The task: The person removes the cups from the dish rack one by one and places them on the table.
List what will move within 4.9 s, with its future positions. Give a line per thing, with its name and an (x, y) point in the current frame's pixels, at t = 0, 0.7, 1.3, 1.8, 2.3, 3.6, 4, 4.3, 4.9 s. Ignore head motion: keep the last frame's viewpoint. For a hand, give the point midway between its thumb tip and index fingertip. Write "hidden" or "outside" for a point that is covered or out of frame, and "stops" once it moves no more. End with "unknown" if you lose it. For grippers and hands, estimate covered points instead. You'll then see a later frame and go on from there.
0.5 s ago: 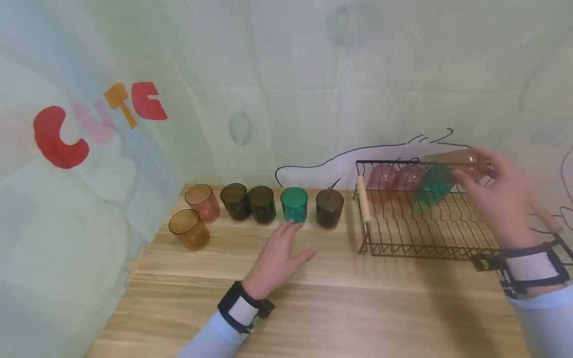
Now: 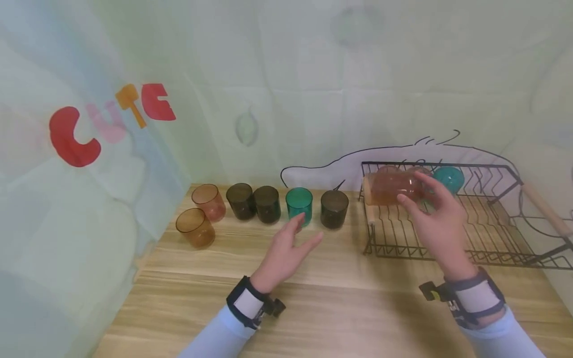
amber glass cup: (396, 188) (343, 208) (338, 215) (333, 217) (323, 217) (248, 222) (238, 225) (234, 226) (232, 225)
left hand: (300, 223) (301, 211) (310, 210) (306, 211) (294, 202) (241, 211) (232, 216) (228, 217) (224, 218)
right hand: (395, 184) (347, 206) (337, 213) (336, 220) (335, 223) (368, 236) (369, 238) (372, 244) (374, 256)

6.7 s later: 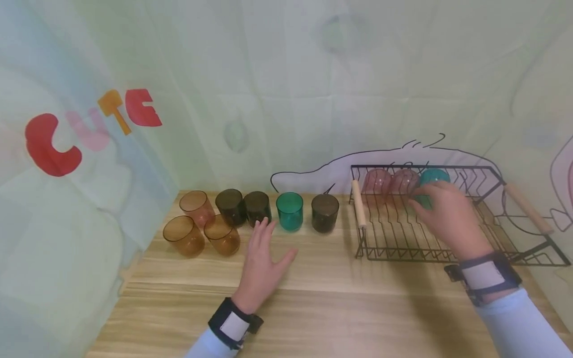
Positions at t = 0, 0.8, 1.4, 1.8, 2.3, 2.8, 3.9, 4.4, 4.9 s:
teal glass cup: (432, 183) (426, 186) (426, 187) (431, 194) (444, 184) (414, 182) (340, 212) (333, 217) (330, 220)
left hand: (275, 234) (278, 241) (278, 242) (278, 242) (282, 242) (284, 234) (294, 210) (305, 209) (305, 209)
right hand: (398, 199) (410, 178) (410, 182) (416, 186) (428, 176) (405, 178) (341, 219) (333, 227) (330, 230)

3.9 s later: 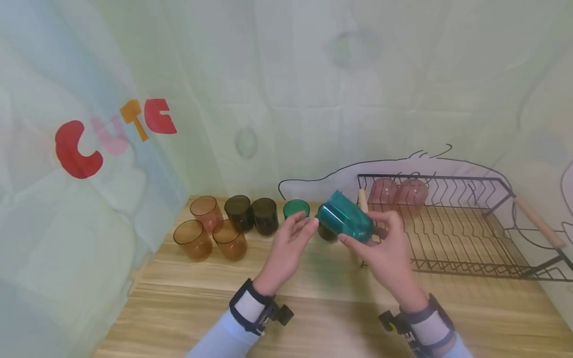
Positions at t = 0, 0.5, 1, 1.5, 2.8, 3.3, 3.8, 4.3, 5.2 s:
teal glass cup: (345, 218) (338, 223) (335, 226) (331, 225) (266, 236) (262, 237) stops
left hand: (300, 216) (310, 214) (311, 214) (309, 215) (256, 231) (251, 230) (251, 230) (250, 232) (288, 225)
right hand: (346, 224) (338, 233) (334, 235) (329, 235) (351, 243) (360, 252) (361, 266) (362, 267) (383, 226)

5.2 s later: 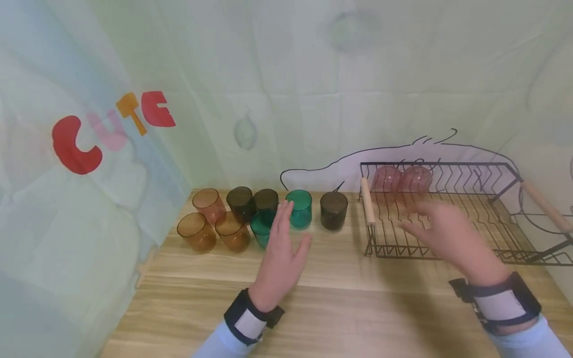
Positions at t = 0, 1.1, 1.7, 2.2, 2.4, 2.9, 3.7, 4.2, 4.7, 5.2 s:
pink glass cup: (415, 183) (412, 182) (410, 181) (425, 182) (430, 180) (428, 176) (369, 200) (345, 216) (338, 223) (337, 226)
left hand: (291, 217) (311, 241) (309, 243) (308, 242) (307, 242) (306, 235) (301, 221) (304, 214) (309, 214) (309, 215)
right hand: (387, 215) (400, 174) (396, 176) (404, 182) (413, 176) (415, 170) (368, 205) (345, 223) (336, 232) (332, 233)

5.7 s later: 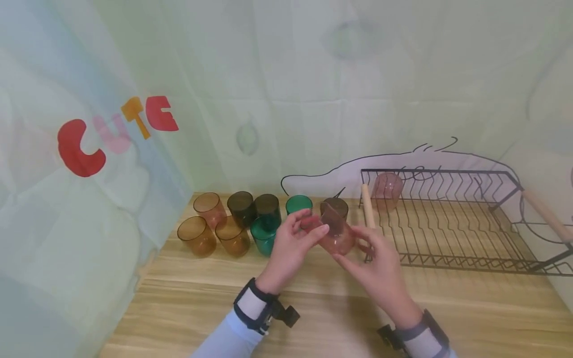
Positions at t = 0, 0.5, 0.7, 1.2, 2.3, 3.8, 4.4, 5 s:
pink glass cup: (329, 231) (310, 228) (306, 230) (304, 236) (302, 235) (295, 240) stops
left hand: (307, 217) (296, 220) (296, 224) (293, 228) (289, 228) (313, 266) (313, 275) (312, 272)
right hand: (331, 242) (351, 247) (358, 250) (362, 256) (367, 265) (375, 185) stops

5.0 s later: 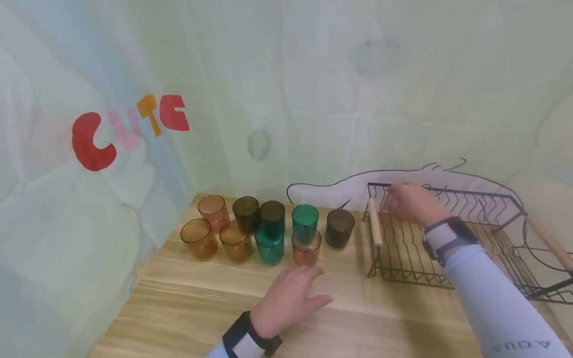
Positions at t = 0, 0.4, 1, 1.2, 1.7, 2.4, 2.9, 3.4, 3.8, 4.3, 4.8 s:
pink glass cup: (392, 201) (402, 200) (406, 190) (398, 195) (375, 206) (344, 227) (342, 229) (332, 227) (339, 236) (346, 248) (346, 252)
left hand: (316, 282) (315, 272) (302, 230) (298, 224) (294, 214) (319, 219) (318, 219) (320, 219) (331, 231) (335, 242) (335, 246)
right hand: (378, 199) (388, 196) (393, 185) (387, 191) (374, 214) (343, 236) (343, 241) (361, 243) (371, 258) (375, 273) (377, 277)

